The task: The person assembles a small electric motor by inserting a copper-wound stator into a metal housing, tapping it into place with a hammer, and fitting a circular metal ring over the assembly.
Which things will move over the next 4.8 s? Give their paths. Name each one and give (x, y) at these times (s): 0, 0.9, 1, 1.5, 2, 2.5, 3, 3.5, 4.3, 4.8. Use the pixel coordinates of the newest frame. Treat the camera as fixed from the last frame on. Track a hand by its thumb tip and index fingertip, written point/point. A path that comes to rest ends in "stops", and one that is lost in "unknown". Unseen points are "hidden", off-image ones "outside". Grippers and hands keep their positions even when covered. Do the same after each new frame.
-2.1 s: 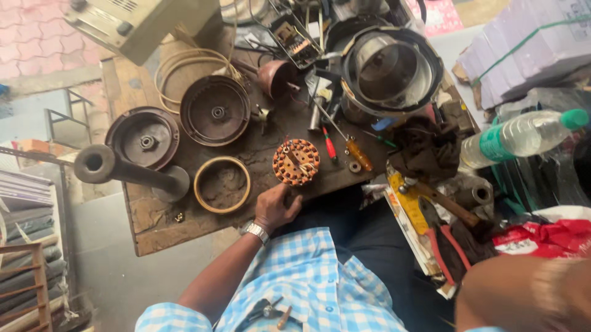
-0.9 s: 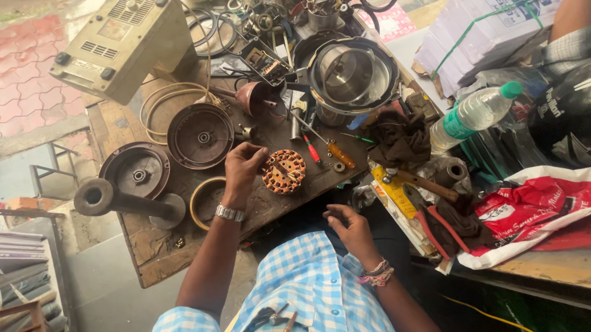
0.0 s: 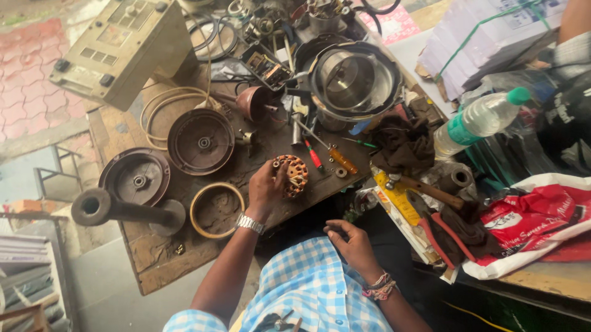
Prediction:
copper-wound stator with shaft: (290, 176) (304, 183) (307, 188) (310, 197) (311, 201) (321, 203) (321, 199) (326, 200) (322, 198) (315, 193)
reddish-brown motor housing cover: (135, 179) (135, 179) (135, 179) (135, 179) (135, 179) (132, 174) (136, 150) (245, 143) (272, 162) (283, 169)
left hand: (286, 166)/(282, 164) (276, 151)/(278, 158) (283, 156)/(283, 159) (269, 152)/(272, 150) (187, 180)/(176, 181) (147, 173)/(166, 170) (164, 161)/(174, 161) (241, 184)/(235, 176) (255, 199)/(253, 190) (261, 204)/(259, 196)
right hand: (329, 234)/(327, 223) (323, 176)/(306, 166) (326, 182)/(308, 170) (337, 186)/(308, 184) (327, 192)/(307, 190) (337, 194)/(315, 190) (336, 193)/(317, 186) (327, 205)/(332, 173) (320, 194)/(325, 172) (316, 192)/(322, 169)

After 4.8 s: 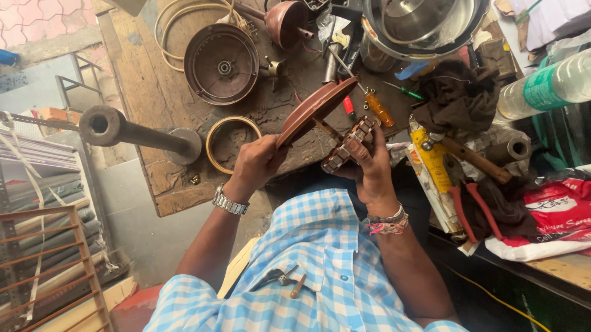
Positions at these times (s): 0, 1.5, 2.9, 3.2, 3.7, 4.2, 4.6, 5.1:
copper-wound stator with shaft: (348, 144) (355, 159) (359, 152) (358, 151) (357, 149) (354, 146) (353, 148) (358, 151)
reddish-brown motor housing cover: (317, 112) (297, 114) (296, 99) (301, 103) (307, 110) (314, 111) (314, 111) (301, 105)
left hand: (286, 149)/(286, 140) (296, 102)/(302, 111) (273, 138)/(265, 136) (277, 142)/(274, 132) (279, 146)/(275, 134) (286, 152)/(285, 141) (289, 152)/(287, 139) (285, 141)/(283, 135)
right hand: (353, 144)/(362, 117) (359, 175)/(374, 127) (356, 166)/(375, 122) (359, 160)/(373, 121) (359, 152)/(371, 118) (354, 151)/(369, 118) (355, 153)/(370, 119) (359, 153)/(375, 122)

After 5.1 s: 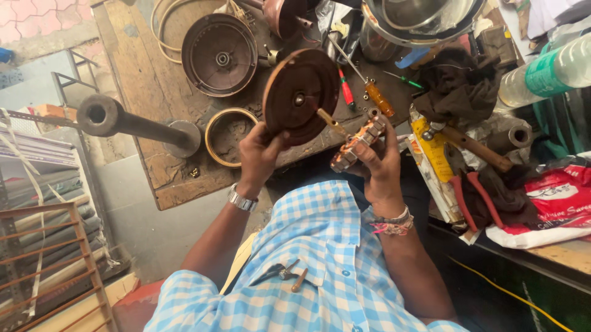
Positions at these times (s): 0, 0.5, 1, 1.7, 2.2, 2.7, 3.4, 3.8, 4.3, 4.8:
copper-wound stator with shaft: (358, 142) (363, 143) (361, 148) (363, 149) (370, 149) (350, 153) (349, 156) (348, 155) (350, 156) (361, 152)
left hand: (284, 134)/(282, 128) (284, 132)/(275, 135) (306, 104)/(309, 102) (300, 118)/(304, 113) (305, 128)/(313, 122) (301, 103)/(308, 100) (295, 104)/(290, 106) (281, 103)/(281, 103) (272, 117)/(290, 118) (283, 133)/(285, 132)
right hand: (358, 144)/(375, 112) (365, 148)/(382, 114) (372, 156)/(377, 121) (387, 148)/(364, 136) (367, 155)/(389, 119) (326, 178)/(383, 126) (369, 164)/(358, 131) (362, 166)/(367, 126) (343, 173)/(373, 126) (352, 165)/(388, 123)

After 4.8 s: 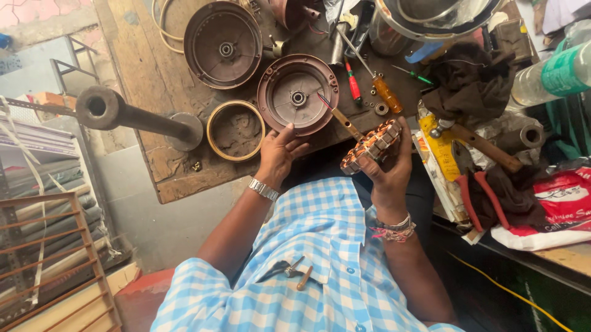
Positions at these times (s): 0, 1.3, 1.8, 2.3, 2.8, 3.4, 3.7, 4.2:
reddish-brown motor housing cover: (297, 95) (314, 92) (332, 107) (360, 129) (337, 143) (303, 103) (296, 102) (303, 96)
left hand: (289, 125)/(291, 124) (292, 134)/(291, 125) (306, 146)/(306, 135) (316, 167)/(321, 149) (297, 137)/(328, 143) (284, 103)/(275, 94) (281, 103)/(261, 96) (320, 134)/(294, 101)
right hand: (362, 160)/(399, 118) (358, 157)/(394, 112) (359, 154)/(393, 107) (373, 146)/(382, 112) (344, 171)/(360, 115) (362, 144)/(379, 120) (386, 130)/(398, 113) (454, 153)/(458, 146)

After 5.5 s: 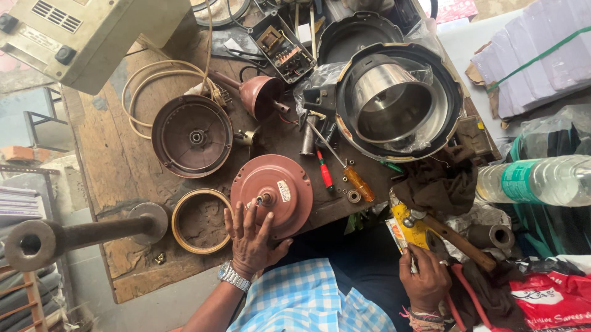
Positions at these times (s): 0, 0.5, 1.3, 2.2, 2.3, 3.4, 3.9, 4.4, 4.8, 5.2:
reddish-brown motor housing cover: (272, 196) (272, 196) (272, 196) (272, 196) (272, 196) (262, 215) (273, 224) stops
short hollow steel cylinder: (492, 236) (492, 236) (492, 236) (389, 254) (342, 254) (180, 244) (246, 202) (267, 201) (269, 205) (276, 207)
wooden-handled hammer: (450, 237) (450, 237) (450, 237) (450, 237) (450, 237) (450, 237) (450, 237) (450, 237) (442, 234) (419, 234)
left hand: (289, 240)/(272, 211) (289, 242)/(279, 216) (265, 244)/(245, 222) (290, 266)/(266, 239) (301, 285)/(276, 257) (195, 249)/(163, 230) (260, 212)/(234, 188) (280, 214)/(264, 190) (281, 217)/(267, 197) (285, 220)/(269, 199)
right hand: (406, 251)/(411, 245) (406, 253)/(411, 247) (444, 181)/(472, 170) (427, 258)/(405, 249) (371, 248)/(354, 242) (247, 196)/(256, 200) (261, 215)/(274, 209) (367, 242)/(375, 236) (451, 261)/(463, 251) (413, 278)/(426, 258)

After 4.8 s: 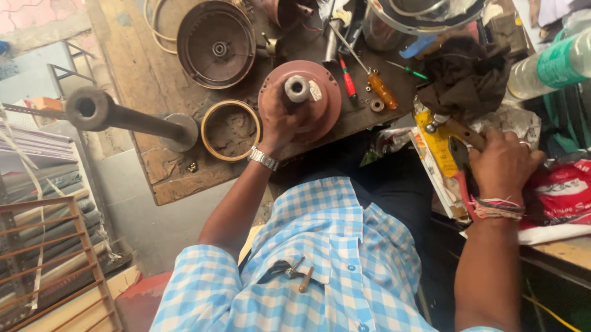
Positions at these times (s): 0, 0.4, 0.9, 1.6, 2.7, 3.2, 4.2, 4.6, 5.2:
short hollow steel cylinder: (295, 92) (302, 95) (302, 97) (302, 102) (300, 99) (302, 102) (304, 108) stops
wooden-handled hammer: (464, 134) (442, 119) (353, 101) (328, 122) (422, 141) (438, 137) (374, 121) (373, 120) (365, 104)
left hand: (307, 102)/(293, 79) (311, 107)/(296, 82) (313, 110)/(296, 86) (316, 114)/(299, 89) (311, 111)/(295, 88) (316, 112)/(298, 90) (316, 118)/(301, 98) stops
right hand: (474, 150)/(487, 138) (438, 146)/(452, 128) (344, 142)/(358, 101) (333, 150)/(344, 113) (381, 169)/(403, 138) (392, 128)/(408, 112) (352, 133)/(357, 124) (352, 131)/(356, 123) (352, 126)/(363, 119)

